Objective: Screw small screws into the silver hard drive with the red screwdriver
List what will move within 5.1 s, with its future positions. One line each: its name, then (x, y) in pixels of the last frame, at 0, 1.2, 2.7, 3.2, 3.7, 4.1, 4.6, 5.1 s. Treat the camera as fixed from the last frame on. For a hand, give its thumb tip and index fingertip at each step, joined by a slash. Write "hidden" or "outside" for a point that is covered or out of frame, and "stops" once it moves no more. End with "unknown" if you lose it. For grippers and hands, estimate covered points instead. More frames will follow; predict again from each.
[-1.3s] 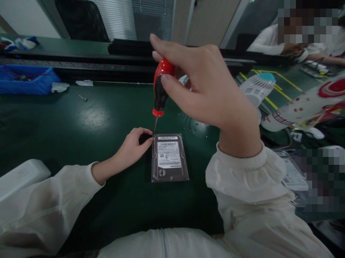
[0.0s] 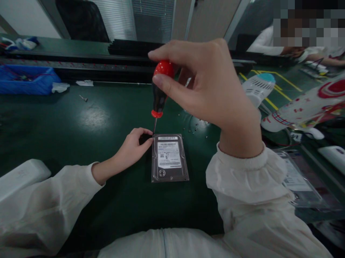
red and black screwdriver: (159, 97) (159, 98) (166, 101) (166, 101) stops
right hand: (155, 82)/(147, 60) (157, 74)/(147, 61) (145, 73)/(167, 82) (168, 73)/(155, 64) unknown

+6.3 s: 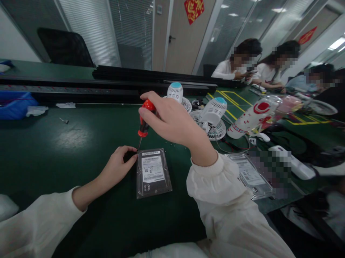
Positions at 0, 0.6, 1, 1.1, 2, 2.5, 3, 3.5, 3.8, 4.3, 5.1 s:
right hand: (137, 109)/(140, 105) (139, 113)/(131, 97) (140, 114)/(128, 89) (135, 114)/(129, 94) (138, 111)/(127, 97) (136, 113)/(125, 92) (135, 111)/(128, 93) (141, 111)/(129, 91) (137, 108)/(130, 94) (134, 112)/(128, 96) (135, 113)/(129, 100)

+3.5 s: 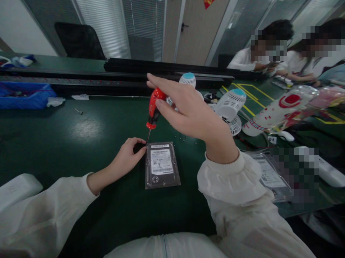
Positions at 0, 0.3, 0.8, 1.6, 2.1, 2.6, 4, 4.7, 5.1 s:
right hand: (153, 100)/(141, 78) (150, 96)/(142, 81) (147, 100)/(140, 84) (147, 101)/(141, 88) (146, 97)/(138, 90) (148, 100)/(141, 89) (142, 97)/(141, 83) (146, 96)/(135, 74) (149, 98)/(134, 78)

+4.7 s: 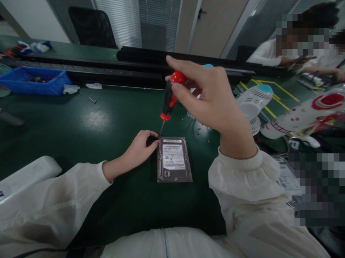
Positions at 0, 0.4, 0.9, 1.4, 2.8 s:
right hand: (172, 85)/(160, 60) (173, 88)/(159, 64) (171, 87)/(160, 68) (170, 86)/(163, 74) (178, 82)/(165, 67)

